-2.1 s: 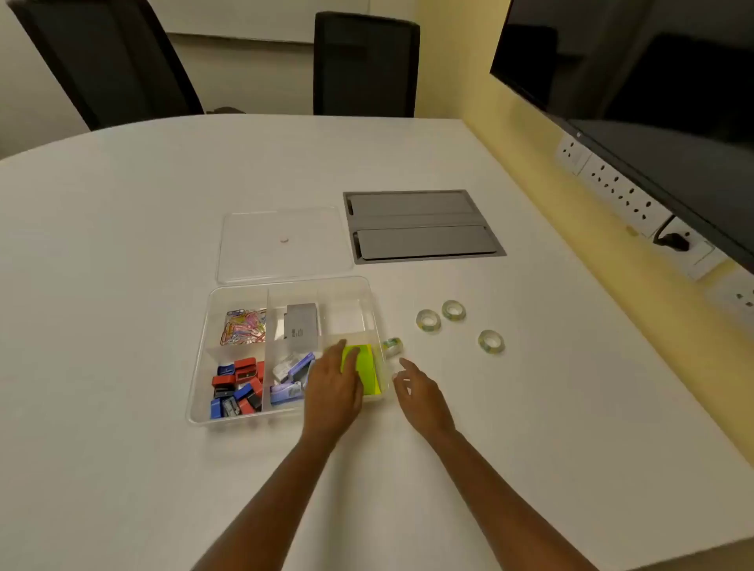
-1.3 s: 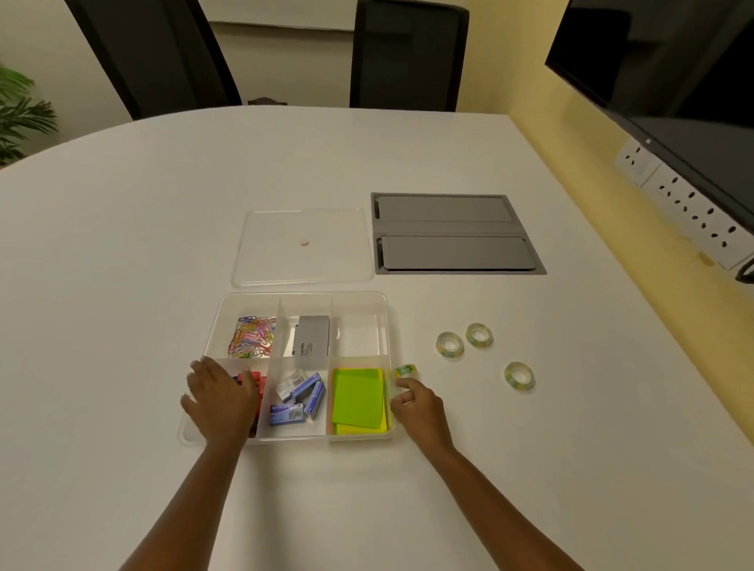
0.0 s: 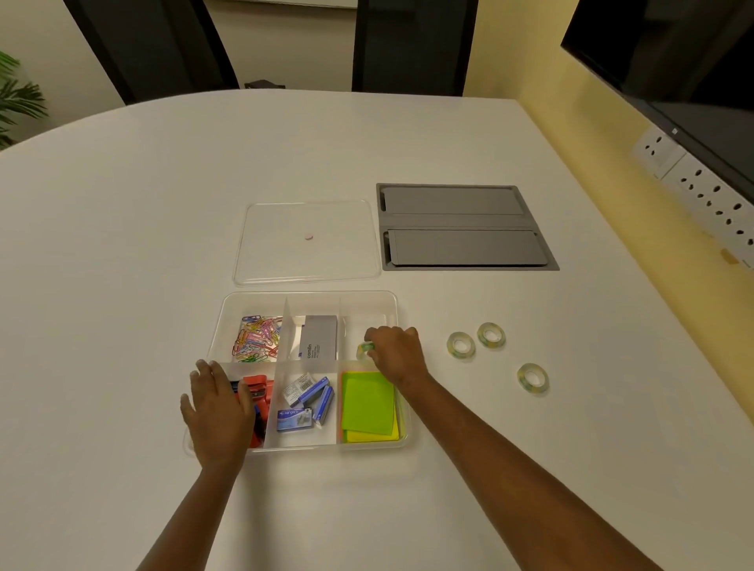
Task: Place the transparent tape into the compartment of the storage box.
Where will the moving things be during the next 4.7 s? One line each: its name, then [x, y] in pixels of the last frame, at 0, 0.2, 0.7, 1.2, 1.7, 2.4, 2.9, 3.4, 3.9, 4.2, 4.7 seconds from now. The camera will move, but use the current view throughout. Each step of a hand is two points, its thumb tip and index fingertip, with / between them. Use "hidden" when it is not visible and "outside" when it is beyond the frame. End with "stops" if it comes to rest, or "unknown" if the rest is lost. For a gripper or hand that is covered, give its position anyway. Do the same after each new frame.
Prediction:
transparent tape roll: [461, 345] [461, 345] [459, 348] [379, 334] [375, 347] [375, 347] [375, 347] [375, 347] [375, 347] [375, 347] hidden
transparent tape roll: [491, 334] [491, 334] [491, 334] [491, 334] [496, 334] [424, 326] [373, 340] [368, 342] [368, 342] [368, 342] hidden
transparent tape roll: [533, 378] [533, 378] [533, 378] [533, 378] [533, 378] [533, 378] [533, 378] [520, 374] [508, 369] [436, 337] [360, 334]
left hand: [240, 393]/[215, 376] [262, 381]/[243, 364] [310, 375]/[290, 356] [307, 380]/[291, 360] [304, 382]/[292, 360] [304, 382]/[291, 359] [305, 381]/[291, 359] [308, 379]/[292, 360] [306, 382]/[291, 362] [307, 377]/[290, 360] [307, 374]/[292, 355]
right hand: [373, 342]/[371, 337] [380, 337]/[374, 332] [457, 360]/[464, 349] [383, 337]/[388, 329] [466, 340]/[465, 327] [421, 334]/[426, 317] [386, 334]/[379, 325] [503, 378]/[521, 353] [496, 373]/[517, 356] [423, 341]/[440, 321] [354, 341]/[359, 317]

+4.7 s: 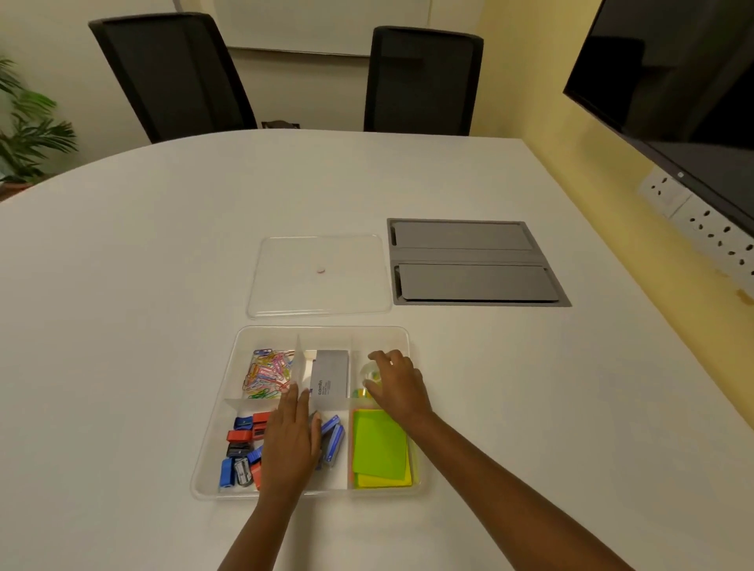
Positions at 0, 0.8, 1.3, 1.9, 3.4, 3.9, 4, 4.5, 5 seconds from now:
left hand: [320, 414]/[304, 392] [312, 415]/[300, 406] [313, 414]/[297, 397] [318, 410]/[307, 402] [318, 418]/[309, 416] [319, 413]/[309, 404] stops
right hand: [366, 378]/[372, 353] [402, 388]/[396, 376] [396, 383]/[389, 380] [391, 376]/[383, 366] [382, 378]/[381, 354] [423, 449]/[413, 427] [413, 432]/[411, 420] [386, 384]/[391, 384] [365, 378]/[366, 380]

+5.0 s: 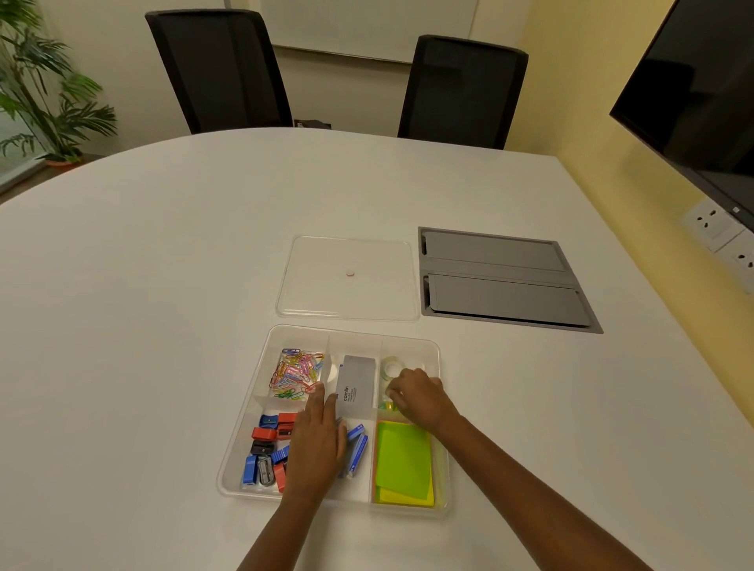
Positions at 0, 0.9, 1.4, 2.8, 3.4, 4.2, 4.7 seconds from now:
transparent tape roll: [392, 404] [404, 366] [397, 375] [397, 364] [397, 367] [398, 386] [398, 386]
left hand: [346, 419]/[335, 409] [345, 419]/[335, 406] [346, 417]/[333, 398] [345, 420]/[334, 397] [345, 417]/[334, 398] [344, 419]/[334, 397] [308, 396]/[296, 397]
right hand: [393, 387]/[392, 389] [400, 367]/[404, 359] [401, 383]/[396, 374] [428, 376]/[413, 365] [419, 421]/[414, 400] [423, 414]/[409, 390] [433, 401]/[449, 373]

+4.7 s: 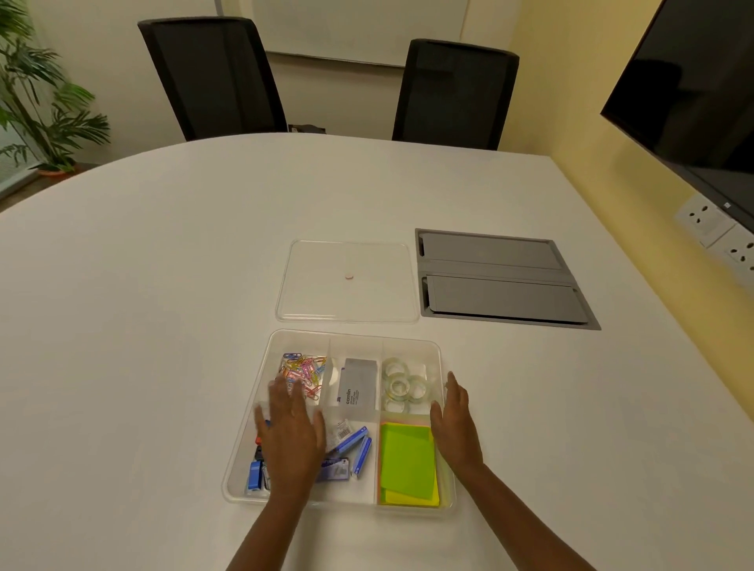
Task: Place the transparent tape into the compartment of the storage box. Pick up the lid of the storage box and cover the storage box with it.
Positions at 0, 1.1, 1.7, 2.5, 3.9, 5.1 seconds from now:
clear plastic box lid: [349, 280] [349, 280] [346, 277] [347, 269] [420, 313] [348, 404]
left hand: [311, 400]/[298, 401] [266, 369]/[253, 360] [268, 297]/[271, 302] [269, 286]/[273, 276] [279, 328]/[288, 323] [238, 414]/[247, 421]
right hand: [435, 401]/[450, 373] [444, 371]/[459, 353] [410, 308]/[409, 306] [432, 279]/[419, 269] [482, 225]/[476, 205] [451, 415]/[444, 393]

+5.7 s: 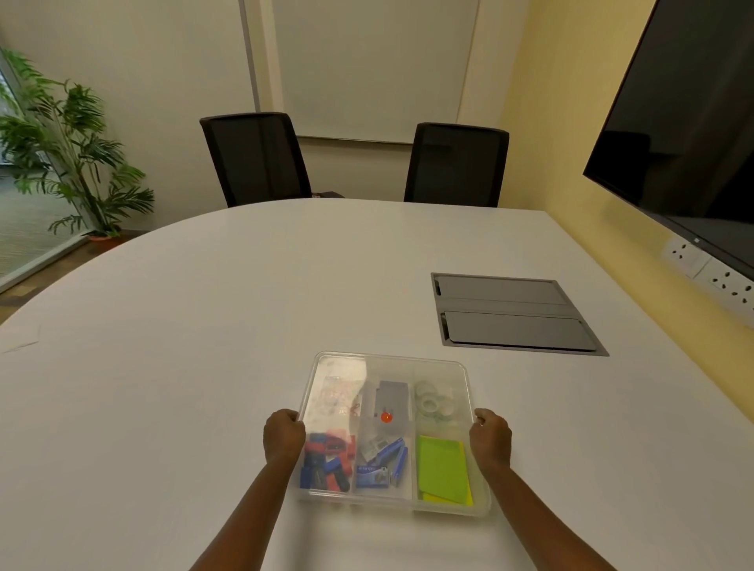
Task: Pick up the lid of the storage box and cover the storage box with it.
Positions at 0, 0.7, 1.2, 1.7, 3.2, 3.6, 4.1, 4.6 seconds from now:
left hand: [296, 425]/[297, 422] [295, 423]/[296, 427] [285, 451]/[284, 470] [289, 470]/[289, 471] [311, 396]/[305, 405] [320, 360]/[319, 363] [320, 359]/[329, 364] [333, 361]/[325, 348]
right hand: [485, 428]/[478, 416] [469, 424]/[465, 432] [473, 470]/[478, 486] [471, 492]/[469, 494] [461, 398]/[464, 408] [458, 367]/[454, 384] [457, 367]/[452, 380] [458, 370]/[466, 364]

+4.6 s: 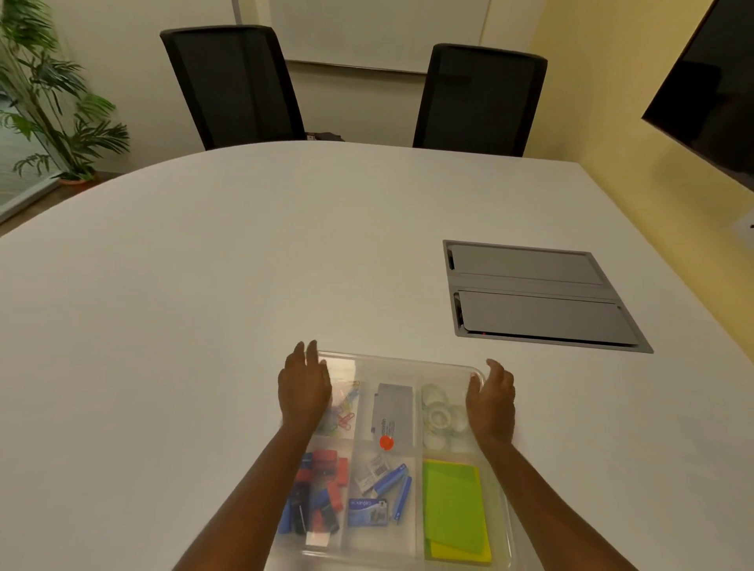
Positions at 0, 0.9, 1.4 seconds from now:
clear plastic box lid: [388, 449] [389, 462] [390, 488]
left hand: [321, 362]/[312, 344] [398, 508]/[376, 459] outside/[378, 490]
right hand: [476, 377]/[486, 367] [445, 494]/[435, 516] outside/[451, 495]

